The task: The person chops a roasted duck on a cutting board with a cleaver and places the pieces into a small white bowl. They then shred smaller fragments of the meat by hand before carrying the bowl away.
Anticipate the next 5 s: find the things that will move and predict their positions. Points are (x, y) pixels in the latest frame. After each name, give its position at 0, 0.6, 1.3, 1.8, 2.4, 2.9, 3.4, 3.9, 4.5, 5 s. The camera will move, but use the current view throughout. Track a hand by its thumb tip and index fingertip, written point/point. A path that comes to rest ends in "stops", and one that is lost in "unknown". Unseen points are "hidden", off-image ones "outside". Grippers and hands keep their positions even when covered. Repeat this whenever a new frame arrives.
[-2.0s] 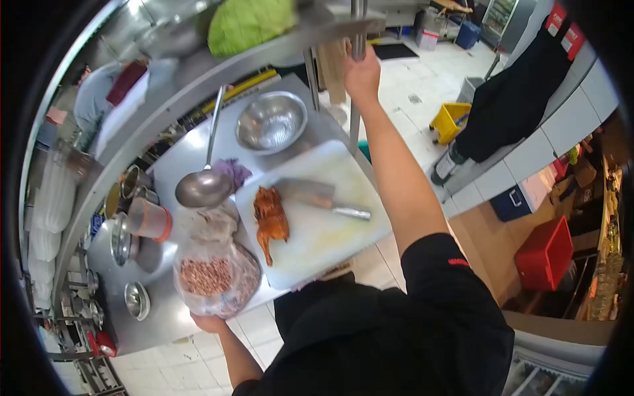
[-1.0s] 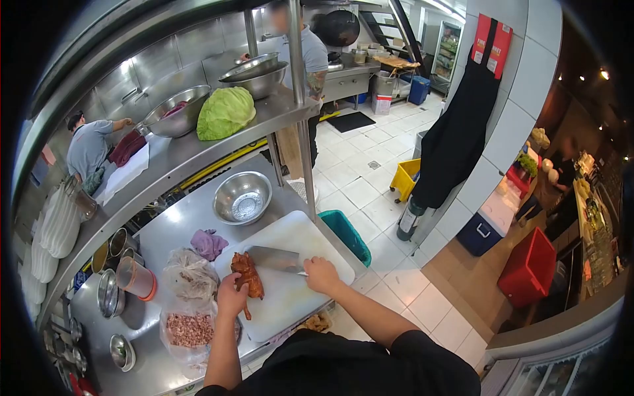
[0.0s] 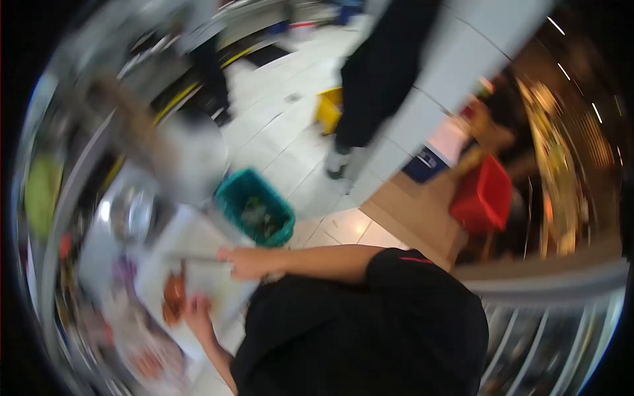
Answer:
steel cleaver: (195, 258) (187, 265) (160, 289) (149, 312) (154, 323) (150, 327) (151, 324) (167, 328) (164, 324) (161, 315)
roasted duck with leg: (174, 296) (169, 302) (169, 299) (167, 314) (165, 299) stops
left hand: (201, 297)/(203, 297) (183, 326)/(167, 323) (175, 315)/(158, 308) (174, 325)/(157, 318) (174, 336)/(161, 330) (174, 334)/(162, 328) (171, 336)/(159, 329) (102, 320)/(85, 306) (111, 289)/(101, 273) (156, 326)/(135, 318)
right hand: (235, 275)/(223, 263) (224, 272)/(220, 259) (202, 302)/(200, 295) (182, 315)/(183, 313) (192, 324)/(195, 319) (187, 326)/(183, 317) (187, 325)/(180, 316) (190, 323)/(184, 315) (193, 325)/(189, 318) (195, 317)/(190, 309)

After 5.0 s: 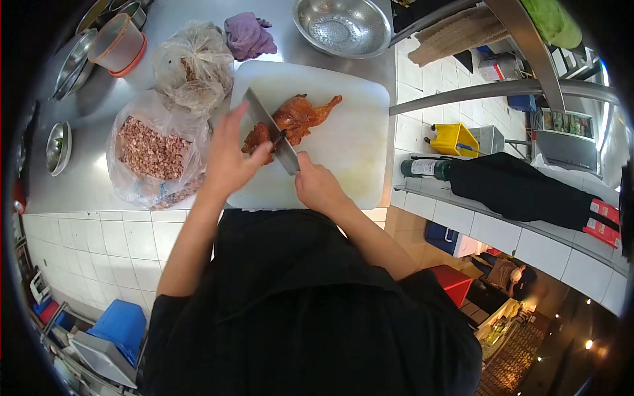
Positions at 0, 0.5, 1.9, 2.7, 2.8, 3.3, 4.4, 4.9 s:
steel cleaver: (274, 136) (338, 151) (378, 149) (356, 139) (356, 139) (346, 137) (403, 140) (372, 130)
roasted duck with leg: (295, 119) (295, 119) (341, 143) (337, 139) (337, 139) (329, 133) (354, 141) (351, 145)
roasted duck wing: (258, 140) (286, 133) stops
left hand: (264, 143)/(247, 104) (290, 144)/(283, 100) (330, 153)/(335, 123) (304, 110)/(300, 87) (313, 124)/(309, 104) (316, 130)/(312, 116) (344, 146)/(354, 129) (346, 152)/(352, 140)
right hand: (299, 176)/(303, 163) (363, 198)/(365, 185) (395, 178)/(392, 174) (368, 172)/(366, 170) (367, 171)/(367, 172) (351, 171)/(352, 169) (402, 179)/(408, 175) (383, 181)/(387, 168)

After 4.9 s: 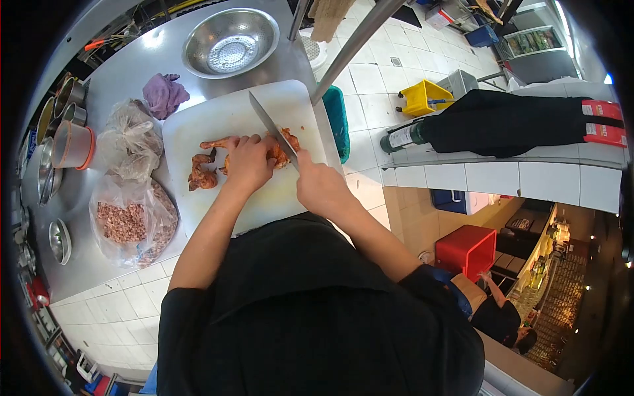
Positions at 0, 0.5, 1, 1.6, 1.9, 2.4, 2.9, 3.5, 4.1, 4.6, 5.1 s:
steel cleaver: (275, 132) (273, 137) (283, 160) (289, 151) (331, 134) (318, 154) (320, 138) (316, 140) (320, 147) (325, 170) (337, 174)
roasted duck with leg: (269, 153) (271, 149) (230, 150) stops
left hand: (270, 161)/(271, 148) (264, 156)/(267, 149) (315, 112)/(329, 89) (272, 108)/(288, 85) (264, 157)/(275, 147) (277, 164)/(292, 139) (278, 162)/(278, 133) (278, 174)/(273, 157) (278, 158)/(270, 153) (279, 158)/(270, 157) (288, 159)/(283, 151)
right hand: (307, 176)/(308, 161) (305, 178)/(305, 169) (299, 181)/(300, 174) (311, 183)/(313, 174) (341, 181)/(347, 170) (333, 193)/(339, 184) (338, 175)/(342, 164) (336, 175)/(337, 168) (336, 183)/(341, 174) (345, 205)/(349, 196) (356, 209)/(359, 203)

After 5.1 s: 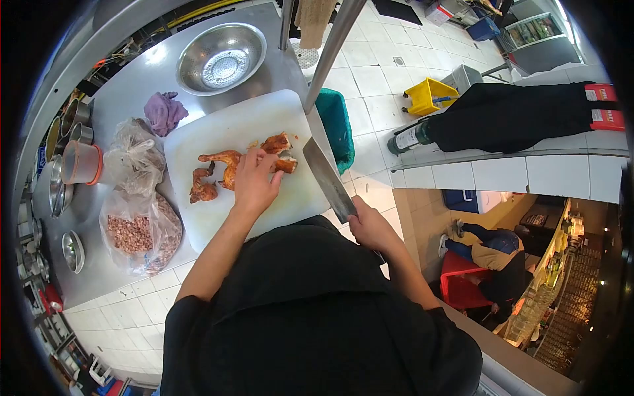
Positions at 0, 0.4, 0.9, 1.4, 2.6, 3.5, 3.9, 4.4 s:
steel cleaver: (330, 181) (322, 176) (277, 140) (285, 162) (283, 161) (259, 142) (281, 144) (281, 129)
left hand: (280, 169)/(274, 163) (275, 158)/(268, 158) (269, 167)/(266, 145) (270, 166)/(269, 147) (294, 101)/(295, 70) (162, 122)/(159, 116) (152, 107)/(152, 114) unknown
right hand: (350, 216)/(354, 210) (343, 213)/(347, 203) (304, 184)/(307, 173) (312, 202)/(313, 194) (294, 181)/(295, 169) (285, 181)/(289, 166) (303, 186)/(305, 173) (305, 173)/(308, 159)

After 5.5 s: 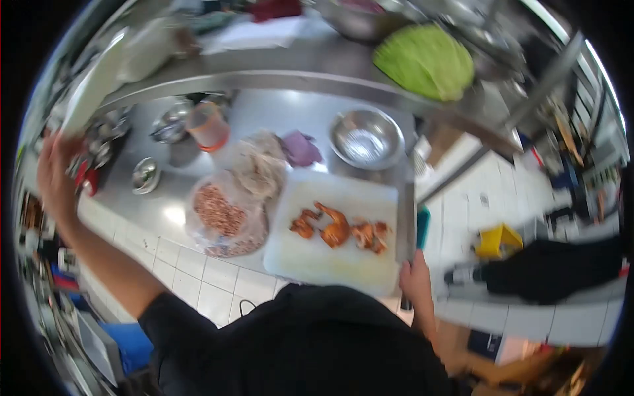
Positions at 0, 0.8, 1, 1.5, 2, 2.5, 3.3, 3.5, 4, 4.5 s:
steel cleaver: (406, 226) (407, 243) (410, 252) (404, 262) (383, 270) (383, 253) (406, 240) (408, 259) (382, 255) (354, 204)
chopped roasted duck pieces: (369, 236) (369, 236) (369, 236) (376, 240) (377, 235) (376, 221) (303, 183) stops
small white bowl: (94, 84) (307, 176) stops
left hand: (59, 141)/(68, 132) (292, 198)/(291, 196) (301, 194)/(300, 188) (385, 248)/(387, 229) (386, 242)/(386, 224) (384, 221)/(384, 202) (347, 193)/(347, 179) (360, 230)/(362, 221) (371, 230)/(372, 226) (295, 175)/(295, 172)
right hand: (406, 262)/(413, 252) (408, 276)/(411, 270) (408, 283)/(409, 279) (402, 290)/(402, 285) (384, 288)/(385, 286) (388, 273)/(384, 267) (410, 269)/(407, 262) (407, 286)/(406, 279) (384, 281)/(382, 276) (365, 232)/(363, 227)

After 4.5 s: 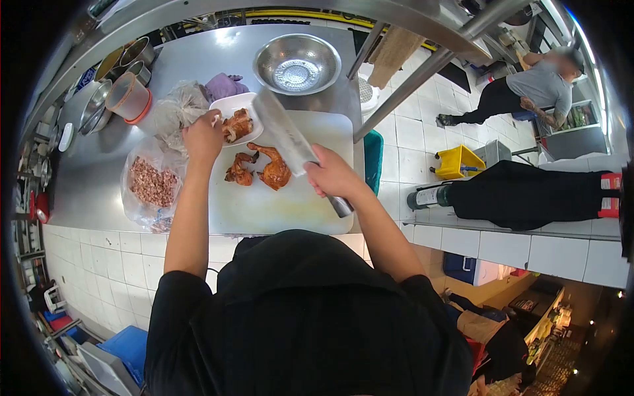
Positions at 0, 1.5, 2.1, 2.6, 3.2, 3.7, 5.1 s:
steel cleaver: (286, 136) (312, 183) (319, 178) (359, 189) (355, 172) (329, 149) (314, 160)
roasted duck with leg: (274, 169) (283, 158) (282, 159) (291, 154) (289, 163) (297, 171) (300, 182)
roasted duck wing: (240, 170) (245, 159) (245, 163) (241, 166) stops
left hand: (218, 120)/(218, 116) (250, 162)/(249, 154) (248, 167)/(247, 159) (286, 159)/(294, 138) (287, 178)/(290, 149) (305, 187)/(288, 161) (293, 191)/(288, 172)
right hand: (305, 166)/(303, 160) (346, 208)/(350, 201) (357, 202)/(360, 196) (369, 222)/(371, 218) (362, 206)/(367, 203) (345, 190)/(348, 181) (330, 199)/(333, 193)

